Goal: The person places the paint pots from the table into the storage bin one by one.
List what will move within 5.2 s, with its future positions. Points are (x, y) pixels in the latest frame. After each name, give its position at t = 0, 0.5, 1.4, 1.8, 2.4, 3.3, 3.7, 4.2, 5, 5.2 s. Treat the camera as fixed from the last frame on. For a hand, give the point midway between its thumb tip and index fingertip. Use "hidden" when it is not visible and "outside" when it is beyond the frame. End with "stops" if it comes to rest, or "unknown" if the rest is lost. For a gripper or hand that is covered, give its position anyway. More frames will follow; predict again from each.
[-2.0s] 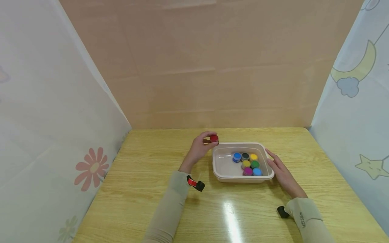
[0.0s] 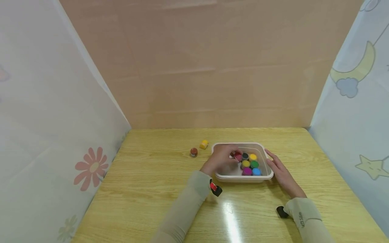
red paint pot: (238, 156) (238, 159) (238, 161) stops
left hand: (245, 160) (244, 163) (245, 166) (245, 166) (245, 162) (209, 142) (209, 144) (208, 146) (214, 141) (214, 140)

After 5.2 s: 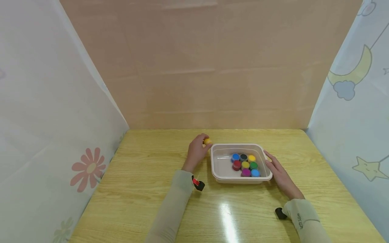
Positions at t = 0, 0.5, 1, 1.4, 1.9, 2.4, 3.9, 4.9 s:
yellow-orange paint pot: (207, 142) (214, 140) (223, 144) (229, 151) (232, 157) (234, 160) (235, 168) (237, 173)
left hand: (214, 141) (220, 139) (229, 144) (236, 152) (240, 159) (243, 162) (243, 171) (245, 175)

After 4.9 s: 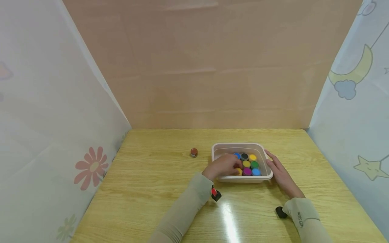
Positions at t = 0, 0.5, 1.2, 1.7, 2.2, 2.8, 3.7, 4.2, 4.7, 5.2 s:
brown paint pot: (194, 153) (194, 153) (194, 153) (194, 153) (194, 153) (194, 151) (193, 151) (200, 149) (207, 148) (210, 146)
left hand: (246, 174) (246, 172) (245, 168) (218, 145) (195, 147) (198, 151) (197, 151) (204, 149) (212, 148) (215, 146)

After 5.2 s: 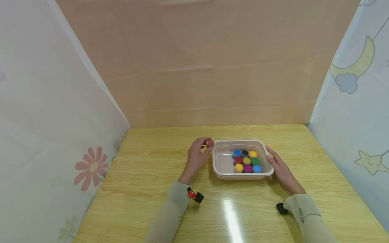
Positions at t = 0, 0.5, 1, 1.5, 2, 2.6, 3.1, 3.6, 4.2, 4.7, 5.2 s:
brown paint pot: (210, 144) (216, 147) (219, 149) (221, 152) (223, 152) (228, 153) stops
left hand: (215, 144) (222, 148) (225, 150) (229, 152) (230, 154) (233, 155) (235, 156) (236, 153) (236, 151) (235, 153) (235, 148)

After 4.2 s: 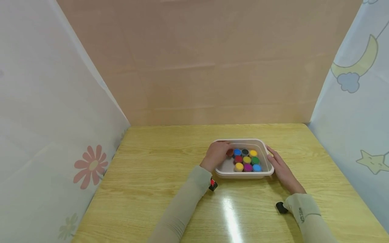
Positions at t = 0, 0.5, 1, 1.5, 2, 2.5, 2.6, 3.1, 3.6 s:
left hand: (236, 150) (235, 152) (235, 147) (223, 146) stops

